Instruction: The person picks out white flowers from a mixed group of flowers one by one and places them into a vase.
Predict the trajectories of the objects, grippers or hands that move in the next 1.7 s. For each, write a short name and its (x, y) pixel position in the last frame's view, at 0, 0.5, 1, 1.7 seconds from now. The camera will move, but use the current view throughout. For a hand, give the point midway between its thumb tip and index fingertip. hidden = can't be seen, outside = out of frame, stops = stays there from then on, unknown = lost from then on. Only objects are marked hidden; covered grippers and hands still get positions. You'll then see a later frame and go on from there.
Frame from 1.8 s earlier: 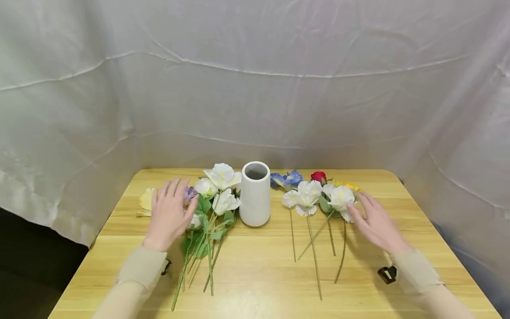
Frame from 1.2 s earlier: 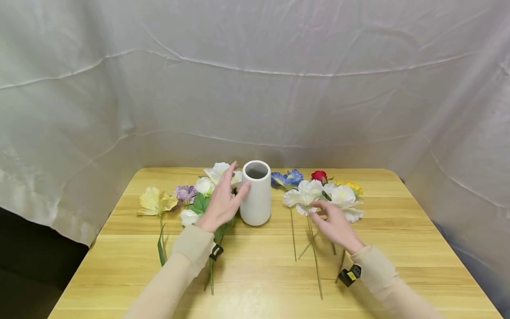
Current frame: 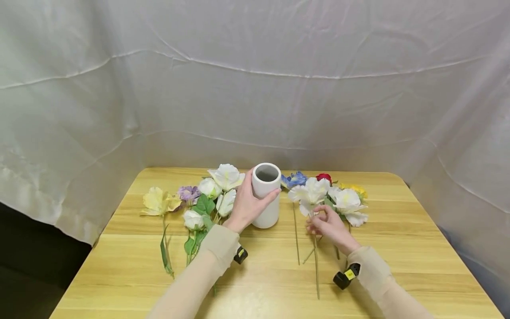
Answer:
white iris flower: (311, 198) (316, 184) (320, 159) (369, 104)
right hand: (314, 214) (316, 203) (317, 181) (343, 127)

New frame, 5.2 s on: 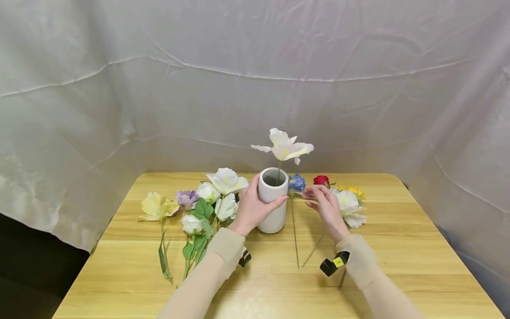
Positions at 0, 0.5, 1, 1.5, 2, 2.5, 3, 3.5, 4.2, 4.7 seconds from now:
white iris flower: (347, 206) (347, 206) (347, 206) (347, 206) (347, 206) (345, 207) (347, 209) (347, 204) (349, 186) (345, 163)
right hand: (311, 187) (334, 206) (338, 225) (333, 225) (332, 222) (331, 219) (330, 218) (331, 216) (332, 200) (326, 182)

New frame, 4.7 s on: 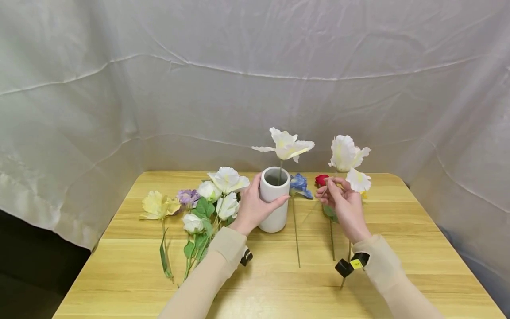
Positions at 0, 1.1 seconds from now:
white iris flower: (347, 162) (372, 112)
right hand: (328, 181) (338, 133)

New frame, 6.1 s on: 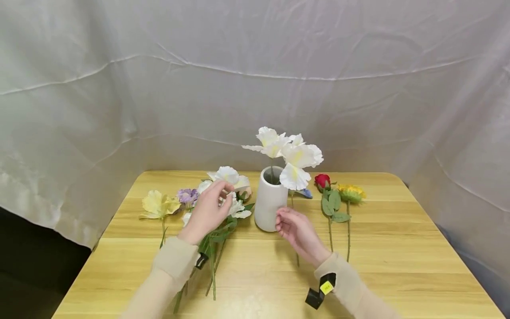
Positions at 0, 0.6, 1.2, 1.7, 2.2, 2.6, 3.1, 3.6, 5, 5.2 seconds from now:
white iris flower: (227, 176) (227, 176) (227, 176) (228, 181) (222, 174) (201, 167) (198, 158) (198, 137) (198, 72) (216, 77)
left hand: (235, 194) (213, 213) (220, 220) (220, 221) (217, 217) (212, 210) (208, 195) (210, 179) (240, 127) (250, 131)
right hand: (280, 213) (256, 222) (250, 227) (253, 227) (257, 225) (254, 228) (257, 227) (273, 223) (275, 196) (275, 196)

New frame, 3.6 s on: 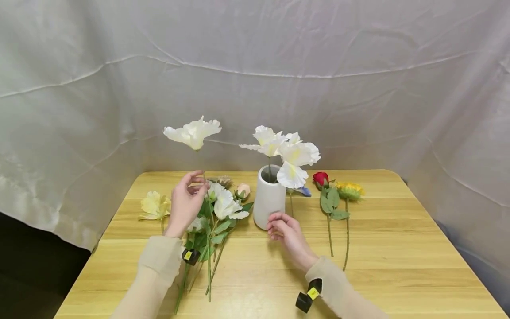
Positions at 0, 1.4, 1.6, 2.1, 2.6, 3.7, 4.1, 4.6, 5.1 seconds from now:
white iris flower: (194, 136) (190, 71) (209, 77) (245, 101) (278, 116) (284, 139) (284, 148) (287, 148) (294, 159)
left hand: (208, 178) (235, 126) (246, 130) (264, 147) (274, 157) (277, 172) (277, 175) (279, 170) (279, 178)
right hand: (271, 222) (273, 195) stops

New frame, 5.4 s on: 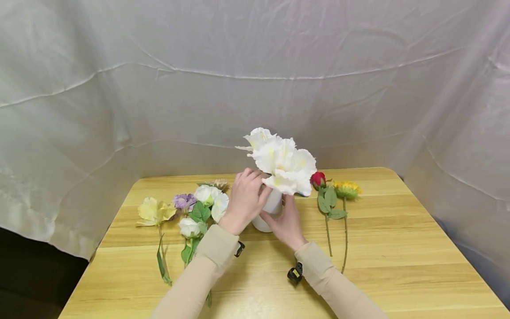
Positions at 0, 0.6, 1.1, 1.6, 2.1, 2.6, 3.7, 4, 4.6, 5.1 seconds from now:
white iris flower: (283, 166) (284, 171) (287, 169) (301, 161) stops
left hand: (274, 180) (273, 184) (274, 185) (261, 183) (245, 192) (220, 201) (207, 229) (210, 234) (214, 241) (210, 237)
right hand: (270, 196) (269, 198) (269, 197) (270, 196) (277, 198) (279, 195) (260, 224) (254, 226) (253, 230) (253, 232)

